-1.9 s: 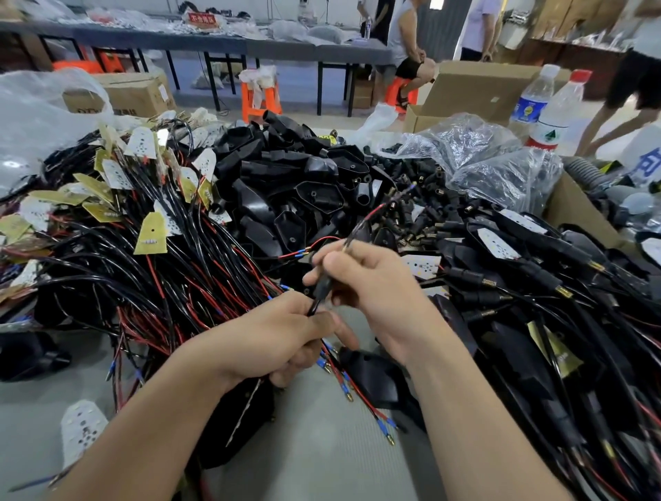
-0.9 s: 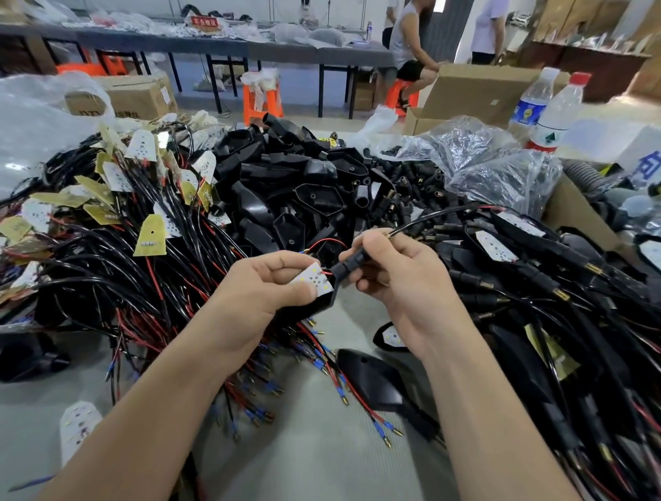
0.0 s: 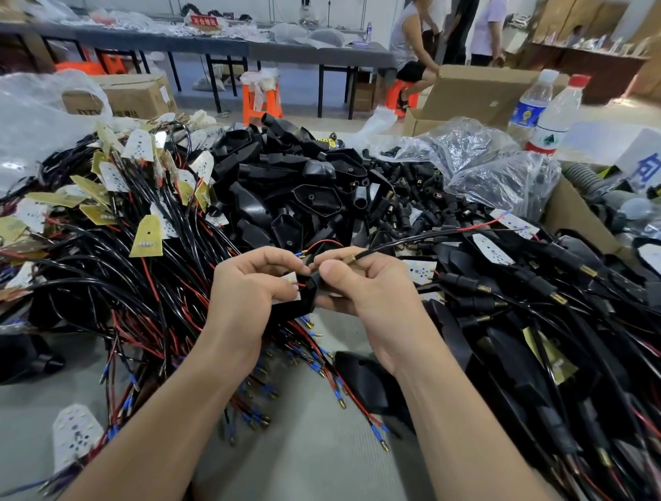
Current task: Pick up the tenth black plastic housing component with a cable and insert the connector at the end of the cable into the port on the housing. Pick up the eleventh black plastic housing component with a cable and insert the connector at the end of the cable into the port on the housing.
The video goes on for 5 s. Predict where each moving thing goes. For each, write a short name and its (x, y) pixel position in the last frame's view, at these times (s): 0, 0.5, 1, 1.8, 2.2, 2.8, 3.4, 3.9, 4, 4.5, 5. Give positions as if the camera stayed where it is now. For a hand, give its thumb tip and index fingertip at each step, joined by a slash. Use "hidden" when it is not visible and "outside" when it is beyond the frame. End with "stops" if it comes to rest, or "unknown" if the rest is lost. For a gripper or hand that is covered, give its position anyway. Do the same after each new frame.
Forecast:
black housing with white LED board and cable: (295, 293) (309, 265) (307, 265) (309, 229) (535, 227) (538, 243) stops
black plastic housing shell: hidden hidden hidden hidden hidden hidden hidden (287, 289) (270, 295) (190, 243) (165, 236)
left hand: (294, 296)/(304, 273) (292, 250)/(292, 244) (297, 260)/(287, 236) (295, 209)/(313, 233) (459, 264)/(469, 240) (333, 265)/(360, 247) (321, 255)/(314, 239) (303, 243)/(331, 273) (285, 240)/(315, 268) (171, 213)/(207, 216) (146, 221)/(176, 212)
right hand: (325, 268)/(317, 268) (346, 246)/(343, 242) (350, 244)/(343, 246) (385, 230)/(389, 230) (622, 273)/(614, 285) (400, 256)/(379, 234) (342, 238)/(354, 228) (308, 244)/(284, 249) (295, 252)/(271, 253) (230, 272)/(244, 258) (223, 239)/(232, 241)

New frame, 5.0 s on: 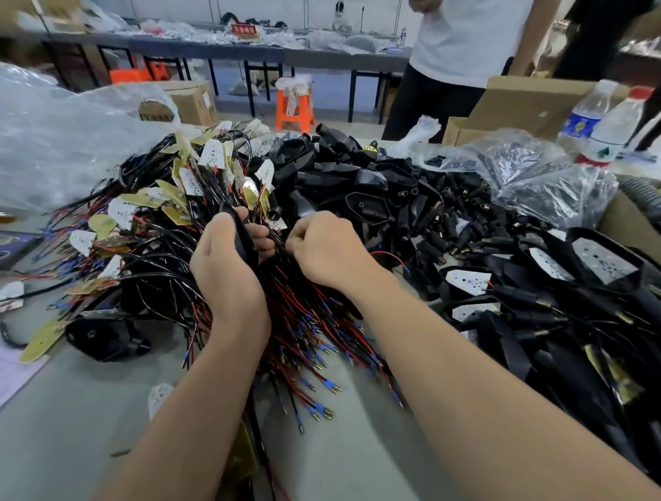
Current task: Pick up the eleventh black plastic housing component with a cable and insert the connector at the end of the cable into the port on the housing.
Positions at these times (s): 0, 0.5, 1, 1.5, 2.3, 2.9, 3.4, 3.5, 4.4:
black plastic housing shell: (242, 238) (242, 221) (269, 225) (348, 269) (333, 277) (342, 259) (355, 258) (355, 263) (381, 259)
black cable with white LED board and red leads: (281, 246) (303, 231) (389, 215) (446, 221) (427, 221) (419, 234) (412, 249) (417, 250) (443, 241)
left hand: (228, 223)/(251, 216) (250, 211)/(275, 214) (276, 221)/(295, 230) (364, 268)/(373, 255) (326, 246)/(358, 271) (366, 272)/(360, 241) (349, 255)/(374, 251) (348, 273)/(380, 244) (341, 278)/(350, 267)
right hand: (285, 242)/(292, 244) (302, 236)/(306, 237) (381, 213)/(378, 214) (426, 228)/(425, 225) (380, 250)/(384, 237) (366, 265)/(368, 265) (346, 281)/(347, 285) (354, 276)/(349, 271) (388, 249)/(394, 255)

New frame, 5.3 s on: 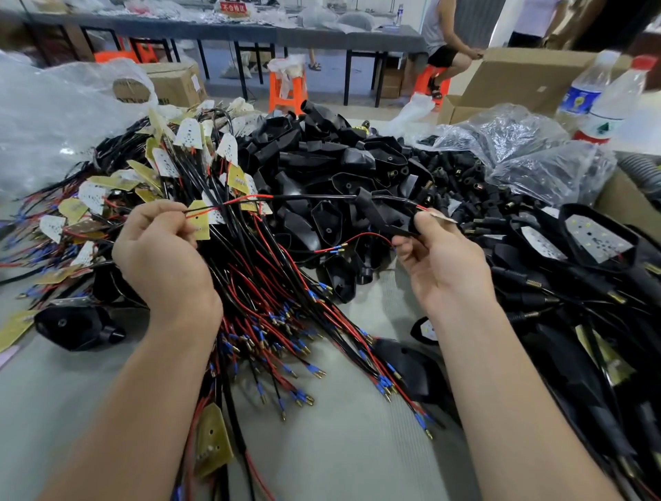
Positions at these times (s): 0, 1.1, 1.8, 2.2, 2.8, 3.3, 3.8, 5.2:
black plastic housing shell: (384, 217) (355, 246) (272, 201) (271, 212) (274, 237) (347, 289) (341, 277) (417, 431)
black cable with white LED board and red leads: (305, 197) (340, 329) (364, 268) (370, 252) (383, 225) (417, 250) (427, 239) (324, 298)
left hand: (184, 225)/(185, 211) (354, 269)/(370, 262) (296, 219)/(293, 202) (285, 227)/(290, 218) (299, 250)/(301, 228) (353, 295)/(360, 277) (349, 278)/(368, 261) (290, 229)/(301, 225)
right hand: (413, 216)/(415, 214) (403, 224)/(391, 225) (377, 286)/(354, 276) (378, 264)/(359, 258) (415, 204)/(402, 186) (424, 232)/(423, 198) (431, 221)/(450, 201) (326, 312)/(333, 325)

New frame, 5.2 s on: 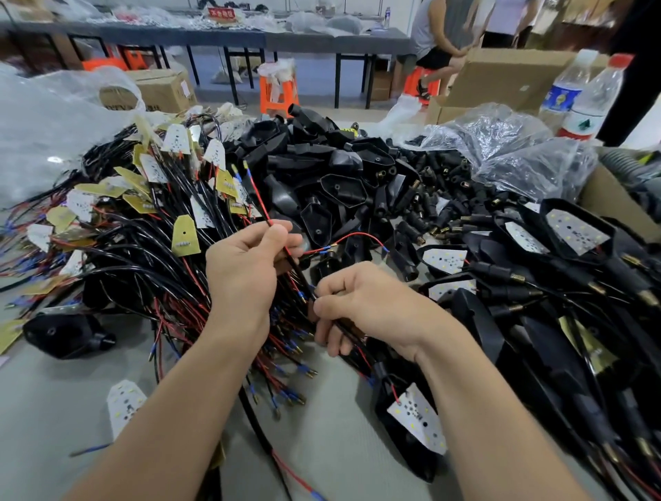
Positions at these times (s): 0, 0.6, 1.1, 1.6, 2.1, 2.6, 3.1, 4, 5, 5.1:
black plastic housing shell: (407, 426) (403, 429) (400, 429) (403, 430) (412, 440) (412, 448) (411, 450) (418, 445) (414, 455) (413, 455)
black cable with white LED board and red leads: (313, 297) (317, 307) (313, 321) (324, 332) (327, 333) (326, 339) (329, 337) (340, 318) (362, 316) (361, 315)
black tubular connector with brass end: hidden hidden (397, 191) (372, 219) (378, 230) (365, 240) (353, 241) (348, 251) (373, 251) (373, 249)
left hand: (278, 231)/(289, 226) (296, 240)/(298, 230) (298, 243)/(304, 222) (299, 251)/(320, 235) (318, 249)/(326, 229) (317, 253)/(328, 246) (311, 253)/(322, 243) (339, 274)/(336, 274) (315, 265)/(337, 252) (320, 263)/(338, 250)
right hand: (316, 312)/(322, 324) (416, 215)/(405, 215) (421, 201)/(400, 200) (372, 235)/(378, 219) (386, 222)/(386, 226) (373, 231)/(374, 225) (365, 236)/(366, 228) (360, 229)/(343, 238) (392, 231)/(365, 240) (391, 230)/(365, 238)

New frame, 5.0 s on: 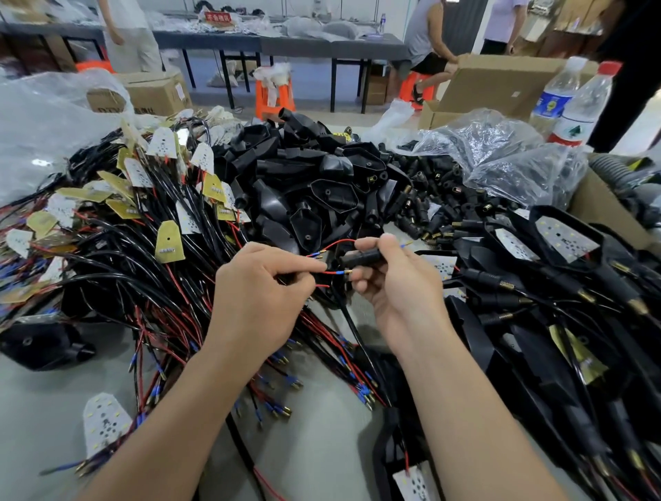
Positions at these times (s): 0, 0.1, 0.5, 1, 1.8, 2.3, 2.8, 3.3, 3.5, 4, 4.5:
black plastic housing shell: (404, 470) (403, 470) (408, 470) (409, 464) (409, 468) (411, 472) (411, 472) (403, 467) (402, 473) (408, 479) (389, 483)
black cable with white LED board and red leads: (351, 324) (350, 323) (355, 328) (362, 323) (359, 327) (360, 328) (351, 327) (340, 327) (341, 336) (344, 335) (339, 348)
black tubular connector with brass end: (364, 258) (363, 256) (356, 257) (363, 255) (348, 259) (338, 261) (342, 258) (351, 254) (345, 275) (346, 280) (350, 276)
left hand: (304, 272)/(326, 259) (309, 270)/(327, 257) (309, 266)/(319, 256) (308, 266)/(318, 262) (316, 265)/(323, 273) (320, 276)/(325, 271) (322, 274)/(330, 281) (329, 278)/(330, 302) (337, 291)/(329, 317) (343, 291)/(332, 265) (356, 287)/(354, 296)
right hand: (382, 237)/(355, 247) (382, 236)/(355, 244) (375, 234)/(351, 246) (380, 235)/(358, 244) (365, 239)/(345, 241) (352, 234)/(339, 250) (356, 231)/(340, 247) (363, 220)/(345, 245) (348, 231)/(343, 263) (351, 231)/(322, 258) (369, 220)/(361, 269)

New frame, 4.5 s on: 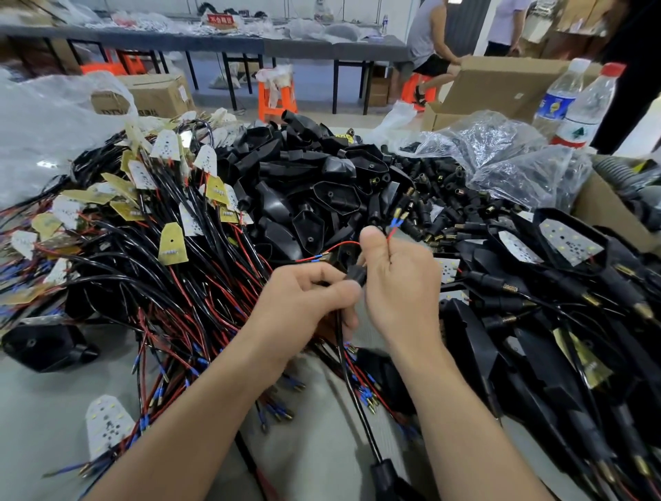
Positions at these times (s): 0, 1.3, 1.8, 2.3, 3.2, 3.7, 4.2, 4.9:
black plastic housing shell: (393, 488) (381, 494) (363, 485) (295, 395) (323, 287) stops
black cable with white LED board and red leads: (342, 351) (355, 349) (369, 342) (388, 261) (442, 218) (435, 220) (430, 216) (422, 221)
black tubular connector with brass end: (353, 279) (351, 283) (368, 290) (358, 296) (389, 249) (374, 256) (365, 261) (359, 261)
left hand: (359, 289)/(358, 298) (354, 288)/(355, 322) (380, 303)/(376, 330) (348, 304)/(362, 332) (327, 293)/(345, 273) (322, 288)/(350, 257) (325, 279)/(350, 260) (333, 276)/(350, 259)
right hand: (372, 222)/(364, 271) (358, 242)/(361, 262) (389, 234)/(381, 251) (457, 223)/(454, 222) (397, 226)/(394, 230) (383, 241)/(380, 238) (381, 243)/(376, 237) (363, 250)/(357, 249)

